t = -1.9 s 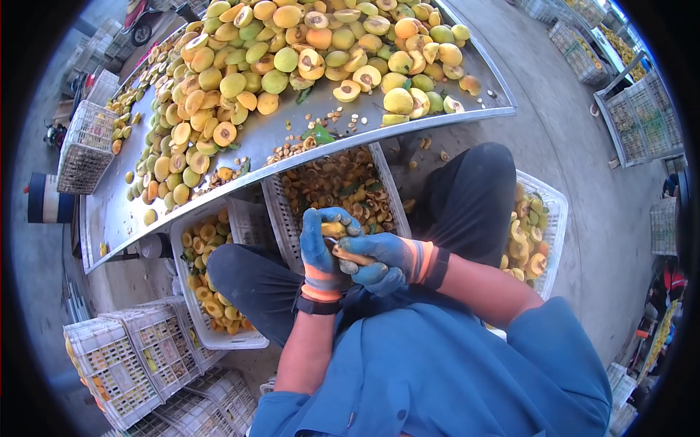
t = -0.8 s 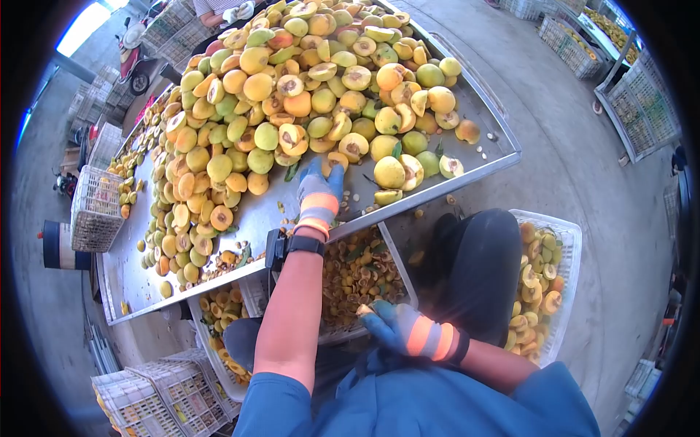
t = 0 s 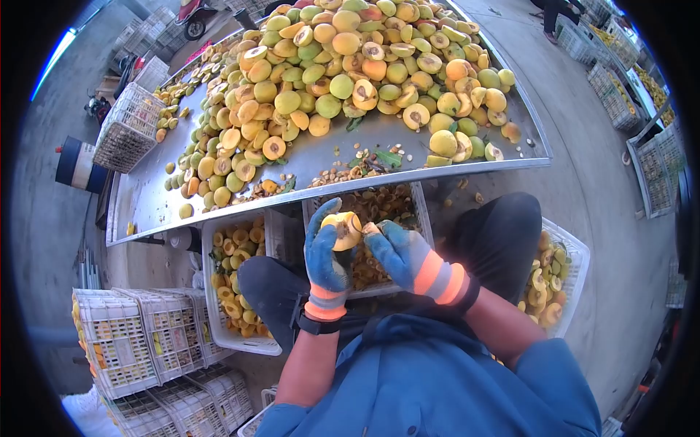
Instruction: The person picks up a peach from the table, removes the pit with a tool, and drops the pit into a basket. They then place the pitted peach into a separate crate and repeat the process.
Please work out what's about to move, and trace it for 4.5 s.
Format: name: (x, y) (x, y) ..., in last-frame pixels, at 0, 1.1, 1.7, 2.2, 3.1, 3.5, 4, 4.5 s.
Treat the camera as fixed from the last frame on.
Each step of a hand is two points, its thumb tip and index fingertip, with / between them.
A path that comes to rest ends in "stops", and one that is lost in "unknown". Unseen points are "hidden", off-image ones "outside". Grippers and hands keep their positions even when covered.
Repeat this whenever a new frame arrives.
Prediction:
pitting tool with wooden handle: (371, 231) (371, 269) (382, 281) (382, 277) (451, 226) (399, 220) (378, 252) (376, 265)
yellow peach half: (342, 231) (358, 264) (371, 263) (320, 255) hidden hidden hidden hidden
yellow peach half: (443, 143) (443, 143) (443, 143) (443, 143) (429, 129) (366, 214) (358, 248) (363, 253)
left hand: (330, 225)/(335, 206) (329, 241)/(358, 248) (339, 241)/(372, 251) (323, 253)/(318, 241) (444, 132)/(436, 120) (372, 208)/(369, 189) (351, 240)/(355, 225) (338, 237)/(362, 235)
right hand: (376, 244)/(370, 235) (369, 277)/(364, 287) (379, 274)/(383, 297) (375, 270)/(377, 297) (450, 245)/(446, 228) (404, 231)/(395, 242) (379, 260)/(368, 270) (378, 272)/(370, 287)

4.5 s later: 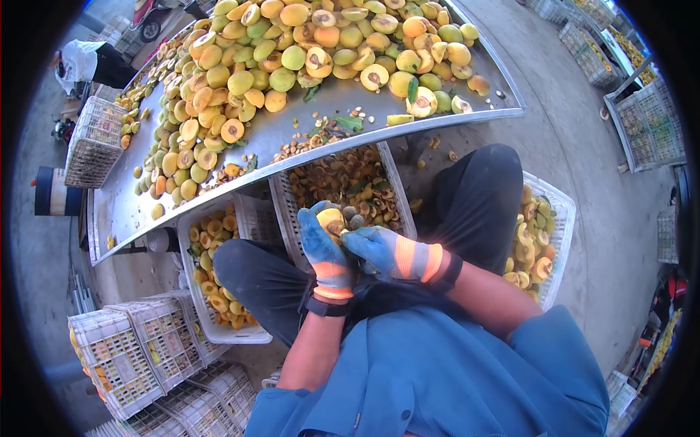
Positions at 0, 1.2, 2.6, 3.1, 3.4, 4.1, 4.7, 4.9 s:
pitting tool with wooden handle: (345, 234) (352, 226) (345, 207) (338, 225) (342, 232) (346, 240) (361, 255) (361, 255)
orange-yellow peach half: hidden hidden (314, 208) (321, 224) (327, 227) (335, 233) (338, 232) (342, 232)
left hand: (299, 209)/(326, 204) (248, 144)/(237, 134) (304, 212)/(311, 196) (323, 218)/(320, 205) (343, 223)/(333, 211) (313, 218)/(336, 216) (312, 219)/(337, 219) (318, 216)/(344, 220)
right hand: (346, 241)/(342, 258) (352, 238)/(356, 240) (347, 214)/(342, 223) (342, 234)/(340, 243) (345, 243)/(341, 243) (349, 246)/(346, 266) (347, 242)/(357, 266) (353, 242)/(364, 264)

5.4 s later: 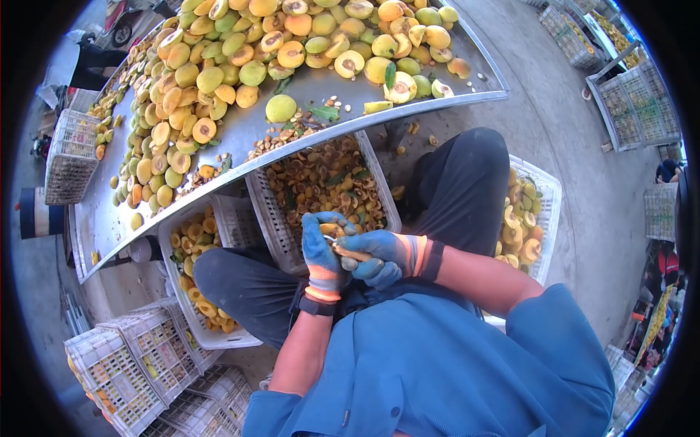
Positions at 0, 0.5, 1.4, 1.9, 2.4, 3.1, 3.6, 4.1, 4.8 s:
pitting tool with wooden handle: (350, 252) (328, 234) (337, 182) (307, 204) (315, 217) (315, 222) (315, 230) (317, 240) (320, 242)
orange-yellow peach half: (331, 231) (233, 240) hidden hidden hidden hidden hidden hidden hidden
green-yellow peach half: (281, 108) (281, 108) (260, 117) (287, 205) (296, 216) (299, 220) (300, 225) (301, 224) (306, 224)
left hand: (305, 215)/(336, 218) (232, 234)/(226, 222) (237, 114)/(257, 103) (260, 208)/(274, 182) (293, 212)/(286, 197) (299, 218)/(295, 205) (281, 220)/(296, 203) (275, 224)/(290, 208) (281, 220)/(296, 207)
right hand: (342, 240)/(354, 263) (327, 242)/(334, 253) (343, 201)/(333, 195) (316, 227)/(303, 212) (327, 247)/(315, 232) (315, 238)/(311, 244) (313, 233)/(329, 259) stops

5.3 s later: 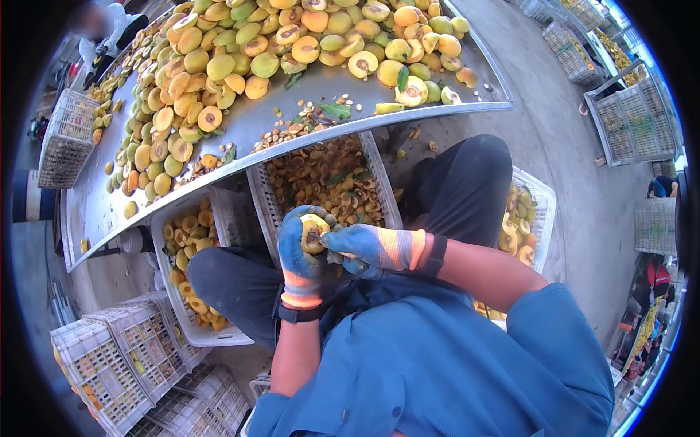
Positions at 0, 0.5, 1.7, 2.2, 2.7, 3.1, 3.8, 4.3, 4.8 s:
pitting tool with wooden handle: (328, 243) (329, 240) (349, 253) (348, 257) (346, 258) (346, 252) (345, 227) (346, 217) (391, 1)
green-yellow peach half: (314, 233) (318, 231) (330, 233) (329, 234) (328, 237) (340, 238) (171, 284) hidden hidden
left hand: (308, 221)/(314, 210) (300, 225)/(309, 213) (326, 227)/(326, 215) (317, 227)/(327, 218) (305, 228)/(326, 219) (341, 238)/(338, 225) (179, 273)/(158, 270) (226, 148)/(209, 133) (241, 29)/(217, 20)
right hand: (323, 238)/(338, 261) (326, 248)/(336, 266) (335, 243)/(350, 265) (338, 248)/(353, 267) (339, 247)/(350, 268) (347, 256)/(352, 273) (347, 238)/(355, 231) (353, 241)/(343, 227) (386, 6)/outside

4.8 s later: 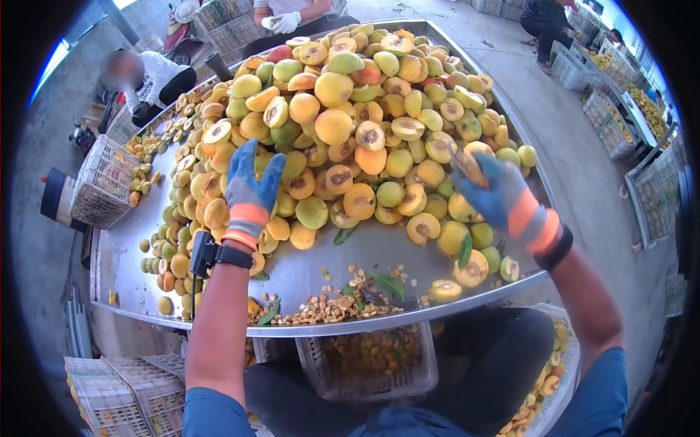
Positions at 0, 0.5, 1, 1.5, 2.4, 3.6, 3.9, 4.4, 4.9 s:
pitting tool with wooden handle: (469, 168) (354, 133) (372, 211) (431, 299) (386, 406) (368, 425) (368, 420) (367, 421) outside
pale yellow peach half: hidden hidden (314, 318) (318, 316) (349, 417) (355, 431) (356, 427) (359, 422) (363, 431)
left hand: (283, 169)/(254, 146) (301, 187)/(281, 148) (280, 286)/(264, 268) (335, 328)/(311, 304) (378, 419)/(348, 408) (340, 435)/(356, 419) (340, 429)/(356, 417) (348, 423)/(358, 412) (373, 428)/(369, 421)
right hand: (462, 176)/(460, 162) (359, 146)/(351, 128) (381, 227)/(370, 199) (419, 322)/(420, 294) (381, 422)/(382, 416) outside/(362, 426) (372, 432)/(361, 422) (367, 436)/(359, 429) outside

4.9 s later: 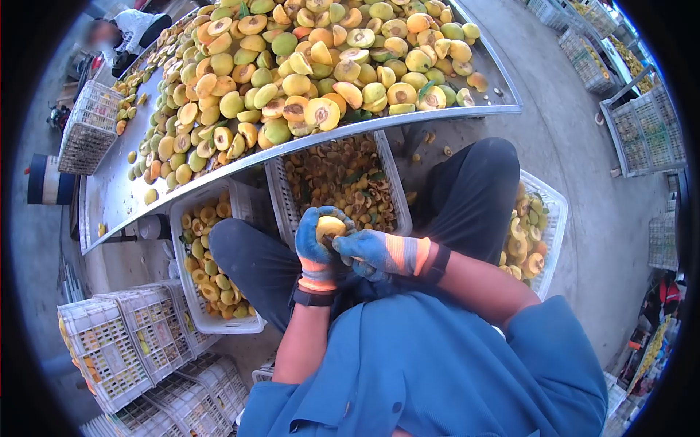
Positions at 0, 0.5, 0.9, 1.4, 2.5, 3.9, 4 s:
pitting tool with wooden handle: (337, 243) (354, 253) (359, 245) (338, 223) (363, 200) (324, 207) (323, 209)
pale yellow peach half: (330, 229) (345, 232) (321, 223) (278, 218) hidden hidden hidden
yellow peach half: (322, 114) (322, 114) (322, 114) (322, 114) (300, 106) (309, 202) (308, 204)
left hand: (340, 220)/(336, 215) (358, 228)/(349, 223) (314, 210)/(323, 205) (271, 202)/(270, 194) (330, 119)/(311, 96) (310, 190)/(301, 183) (311, 190)/(301, 185)
right hand: (337, 243)/(346, 264) (349, 248)/(363, 266) (352, 235)/(362, 259) (340, 231)/(343, 229) (364, 210)/(363, 213) (328, 228)/(323, 223) (329, 227)/(323, 224)

